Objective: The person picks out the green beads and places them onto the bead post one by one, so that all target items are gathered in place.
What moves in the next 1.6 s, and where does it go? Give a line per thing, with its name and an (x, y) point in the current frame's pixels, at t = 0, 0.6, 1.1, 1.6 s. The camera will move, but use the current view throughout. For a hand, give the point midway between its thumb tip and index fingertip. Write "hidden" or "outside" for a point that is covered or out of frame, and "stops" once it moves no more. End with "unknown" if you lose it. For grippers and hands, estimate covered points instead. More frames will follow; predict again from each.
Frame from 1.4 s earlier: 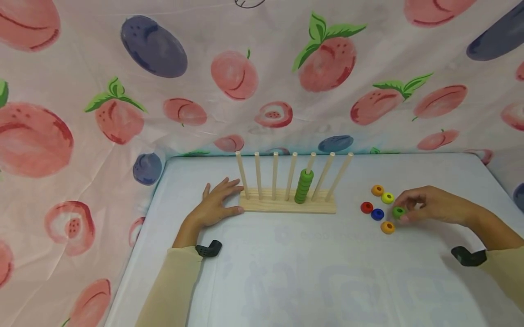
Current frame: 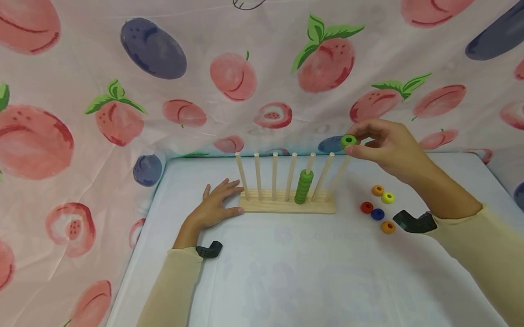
green wooden bead: (349, 142) (314, 149) (312, 155) (312, 158)
right hand: (347, 145) (315, 151) (313, 156) (312, 159)

